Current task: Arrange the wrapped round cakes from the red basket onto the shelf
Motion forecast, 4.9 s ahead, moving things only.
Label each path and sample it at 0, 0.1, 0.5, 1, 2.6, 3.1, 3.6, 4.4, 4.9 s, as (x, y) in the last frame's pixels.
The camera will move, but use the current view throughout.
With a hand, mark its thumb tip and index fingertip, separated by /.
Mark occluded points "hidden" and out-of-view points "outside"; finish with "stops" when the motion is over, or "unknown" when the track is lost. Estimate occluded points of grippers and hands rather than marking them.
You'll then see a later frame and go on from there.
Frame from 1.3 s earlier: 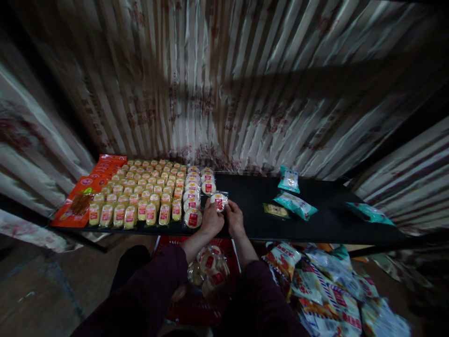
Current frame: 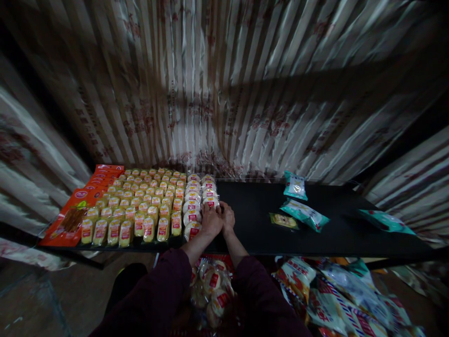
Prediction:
wrapped round white cake with red label: hidden hidden hidden hidden hidden hidden (181, 306) (191, 305) (203, 296)
left hand: (217, 213)/(219, 208) (218, 214)/(219, 208) (218, 213)/(218, 207) (220, 219)/(223, 216) (181, 333)/outside (179, 332)/(183, 319) (179, 302)/(179, 296) (186, 305)/(185, 296) (195, 300)/(194, 289)
right hand: (219, 208)/(218, 203) (219, 208)/(219, 202) (217, 207)/(217, 200) (221, 218)/(220, 208) unknown

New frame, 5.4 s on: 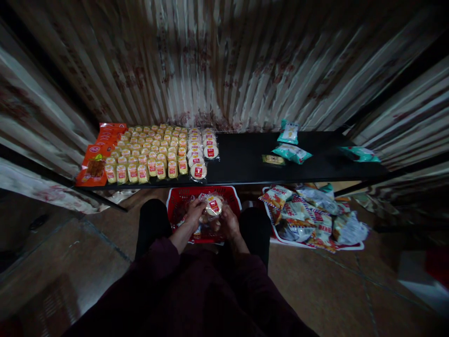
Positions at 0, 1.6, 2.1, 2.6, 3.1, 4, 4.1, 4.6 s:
wrapped round white cake with red label: (213, 206) (215, 195) (214, 198) (213, 198) (224, 194) (224, 183) (224, 181) (224, 166)
left hand: (208, 202)/(207, 201) (222, 202)/(219, 195) (213, 198)/(214, 196) (214, 197)/(216, 196) (219, 195)/(221, 191) (218, 192)/(221, 180) (218, 190)/(221, 178) (221, 175)/(224, 163)
right hand: (223, 206)/(220, 205) (215, 206)/(216, 193) (221, 203)/(222, 193) (221, 203)/(218, 197) (224, 200)/(224, 192) (232, 183)/(231, 180) (232, 182)/(231, 178) (231, 168)/(230, 165)

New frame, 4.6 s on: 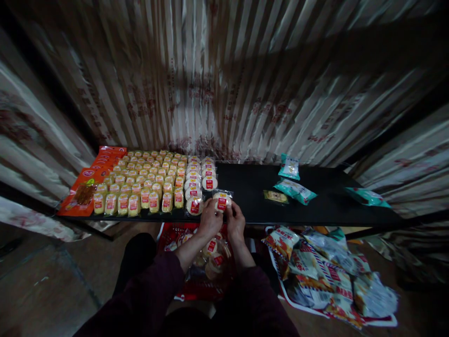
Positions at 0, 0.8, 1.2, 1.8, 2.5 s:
wrapped round white cake with red label: (222, 202) (213, 190) stops
left hand: (219, 214)/(222, 201) (221, 201)/(220, 193) (219, 200)/(221, 194) (221, 200)/(221, 194) (222, 210)/(226, 203)
right hand: (229, 205)/(229, 201) (221, 193)/(220, 190) (219, 194)/(218, 189) (219, 198)/(220, 187) (222, 209)/(219, 198)

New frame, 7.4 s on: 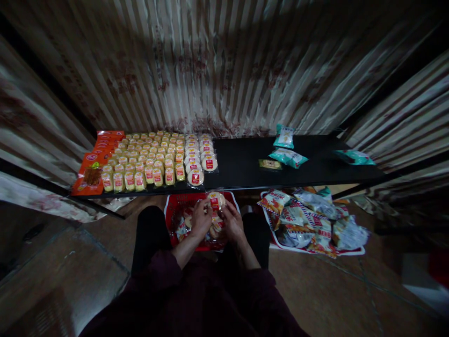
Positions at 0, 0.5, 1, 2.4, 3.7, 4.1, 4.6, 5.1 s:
wrapped round white cake with red label: (215, 201) (214, 202) (212, 204) (221, 205) (218, 176) (216, 170) (214, 171) (211, 170)
left hand: (211, 209)/(211, 202) (214, 204)/(214, 204) (208, 205)/(208, 204) (215, 213)/(215, 204) (217, 190)/(220, 179) (216, 186)/(219, 175) (216, 188)/(219, 175) (215, 191)/(216, 177)
right hand: (222, 205)/(221, 199) (211, 213)/(213, 203) (220, 211)/(219, 203) (229, 206)/(227, 200) (225, 178)/(225, 174) (222, 173)/(222, 170) (220, 172)/(220, 170) (218, 173)/(222, 169)

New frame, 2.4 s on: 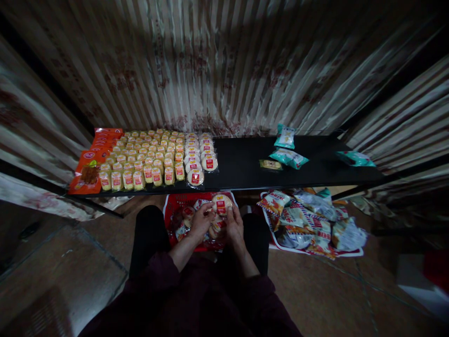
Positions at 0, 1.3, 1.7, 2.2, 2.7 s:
wrapped round white cake with red label: (221, 205) (219, 175) (216, 170) (214, 171) (211, 169)
left hand: (215, 213)/(215, 204) (217, 190)/(220, 179) (216, 186)/(219, 175) (216, 188)/(219, 175) (215, 191)/(216, 177)
right hand: (229, 207)/(227, 201) (225, 178)/(225, 174) (223, 172)/(222, 170) (221, 172)/(221, 170) (218, 173)/(223, 169)

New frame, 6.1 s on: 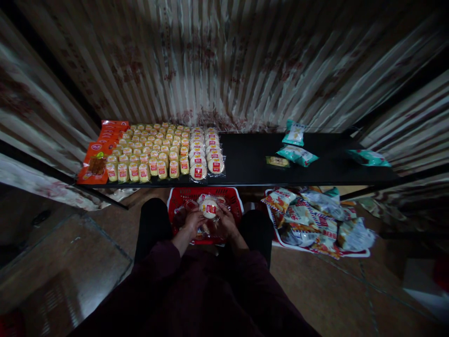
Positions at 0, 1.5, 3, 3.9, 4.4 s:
wrapped round white cake with red label: (209, 208) (216, 205) (214, 198) (214, 200) (222, 196)
left hand: (205, 214)/(204, 209) (212, 203)/(210, 199) (219, 202)/(217, 197) (214, 199)/(216, 198) (216, 199)/(217, 196)
right hand: (215, 207)/(215, 202) (221, 208)/(219, 200) (224, 202)/(218, 197) (214, 208)/(217, 197) (223, 203)/(220, 198)

